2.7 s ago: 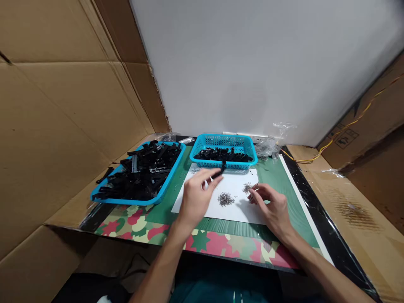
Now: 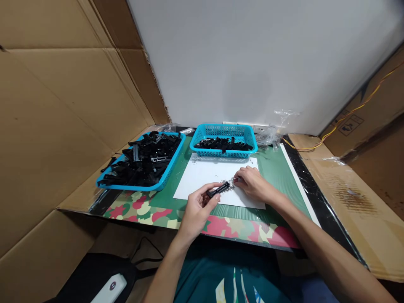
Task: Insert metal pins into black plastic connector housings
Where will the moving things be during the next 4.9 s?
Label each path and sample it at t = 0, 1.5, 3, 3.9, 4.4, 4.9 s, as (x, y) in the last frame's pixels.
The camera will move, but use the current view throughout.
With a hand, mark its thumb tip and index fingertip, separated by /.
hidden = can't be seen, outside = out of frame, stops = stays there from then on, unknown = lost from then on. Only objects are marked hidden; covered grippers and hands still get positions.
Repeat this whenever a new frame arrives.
black plastic connector housing: (218, 189) (222, 196) (232, 195) (230, 201) stops
thin metal insertion tool: (236, 178) (239, 213) (240, 212) (236, 193) (233, 184) (231, 192)
left hand: (221, 194)/(222, 184) (223, 205)/(226, 194) (221, 207)/(234, 186) (229, 204)/(232, 198) (228, 204)/(232, 201) (228, 204)/(232, 209)
right hand: (237, 180)/(235, 184) (229, 204)/(225, 205) (238, 198)/(229, 203) (238, 191)/(229, 192) (227, 191)/(229, 196) (228, 196)/(232, 202)

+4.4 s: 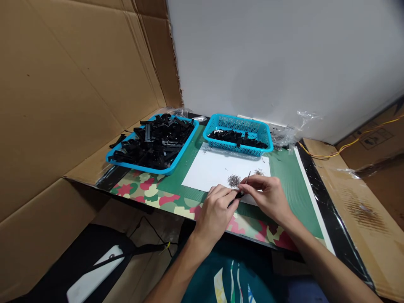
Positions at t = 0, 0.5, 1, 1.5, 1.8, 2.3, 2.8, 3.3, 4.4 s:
black plastic connector housing: (239, 195) (237, 196) (236, 188) (226, 186) (227, 175) (221, 175) (224, 174) stops
thin metal insertion tool: (247, 178) (243, 186) (236, 164) (233, 165) (235, 165) (238, 165) (244, 172) (245, 172) (245, 169)
left hand: (237, 198)/(241, 195) (236, 198)/(240, 204) (235, 194)/(233, 193) (227, 192)/(230, 185) (225, 190)/(230, 187) (222, 185)/(226, 184) (224, 187)/(229, 185) stops
right hand: (240, 185)/(241, 190) (240, 190)/(244, 197) (234, 164)/(231, 168) (230, 169)/(228, 171) (232, 169)/(229, 170) (237, 167)/(234, 170) (243, 175)/(242, 179) (243, 177)/(242, 180) (242, 172)/(240, 175)

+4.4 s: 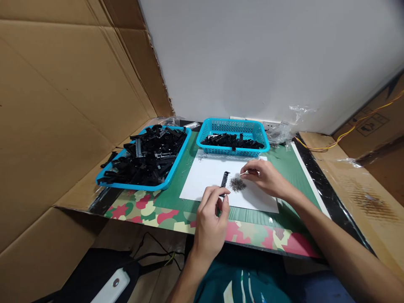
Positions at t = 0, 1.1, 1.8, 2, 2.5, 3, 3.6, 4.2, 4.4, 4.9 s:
thin metal insertion tool: (244, 173) (253, 170) (247, 171) (249, 170) (240, 186) (239, 201) (241, 191) (240, 190) (242, 185) (266, 164)
left hand: (225, 197)/(231, 194) (230, 195)/(233, 191) (229, 197)/(237, 192) (229, 196)/(235, 190) (233, 196)/(235, 196) (227, 194)/(225, 197) (229, 196)/(232, 197) (229, 195)/(231, 198) (227, 194)/(230, 195) (225, 192)/(221, 180)
right hand: (241, 176)/(240, 180) (251, 172)/(248, 174) (245, 173)/(243, 175) (244, 170)/(245, 174) (232, 190)/(234, 194) (233, 199)/(224, 200) (233, 193)/(235, 197) (235, 190)/(234, 194) (241, 182)/(238, 187) (263, 164)/(262, 166)

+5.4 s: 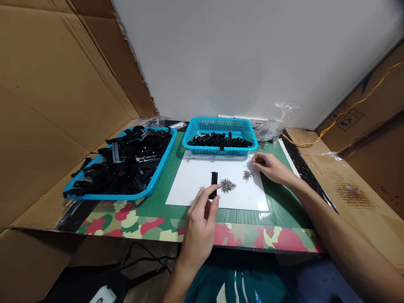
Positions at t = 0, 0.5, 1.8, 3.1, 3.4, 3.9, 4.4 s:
black plastic connector housing: (213, 184) (224, 184) (239, 198) stops
thin metal insertion tool: (256, 163) (236, 190) (250, 187) (249, 192) (249, 189) (248, 185) (249, 178)
left hand: (217, 198)/(220, 187) (234, 195)/(234, 199) (242, 209)/(241, 193) (241, 210)/(245, 201) (241, 211)/(245, 200) (241, 210)/(244, 199) (238, 208)/(244, 201)
right hand: (250, 164)/(254, 167) (230, 196)/(231, 197) (246, 187)/(249, 191) (246, 194)/(247, 199) (249, 192)/(246, 195) (244, 181)/(248, 183) (242, 184)/(247, 187)

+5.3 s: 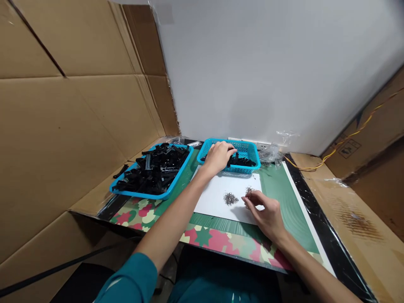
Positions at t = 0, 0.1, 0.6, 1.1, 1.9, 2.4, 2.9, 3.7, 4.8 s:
black plastic connector housing: hidden hidden hidden (168, 141) (236, 199) (237, 199) (233, 203) (234, 199) (242, 210)
thin metal insertion tool: (247, 195) (247, 195) (253, 194) (258, 188) (256, 181) (250, 192) (247, 197) (241, 204) (254, 192)
left hand: (236, 149)/(235, 152) (240, 154)/(237, 157) (188, 153)/(187, 150) (176, 138)/(172, 140) (236, 201)/(232, 201) (234, 203)/(236, 206) (236, 204)/(235, 211) (234, 205)/(235, 212) (237, 213)/(240, 209)
right hand: (245, 199)/(246, 202) (245, 199)/(246, 201) (253, 197)/(248, 195) (262, 187)/(257, 189) (252, 185)/(254, 186) (244, 198)/(248, 199) (237, 205)/(236, 209) (236, 207)/(238, 210) (247, 194)/(253, 200)

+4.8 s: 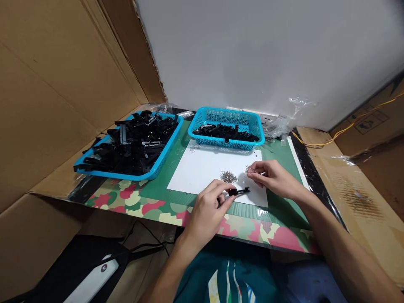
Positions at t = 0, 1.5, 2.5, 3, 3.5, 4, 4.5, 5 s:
thin metal insertion tool: (254, 173) (251, 183) (252, 181) (250, 181) (252, 174) (252, 179) (251, 181) (253, 182)
left hand: (233, 195)/(237, 191) (240, 202)/(246, 193) stops
right hand: (246, 174)/(252, 181) (248, 183)/(255, 190) (246, 182)/(251, 187) (245, 183)/(253, 190) (249, 176)/(251, 185) (248, 181)/(251, 188) (249, 183)/(255, 190) (248, 184)/(259, 193)

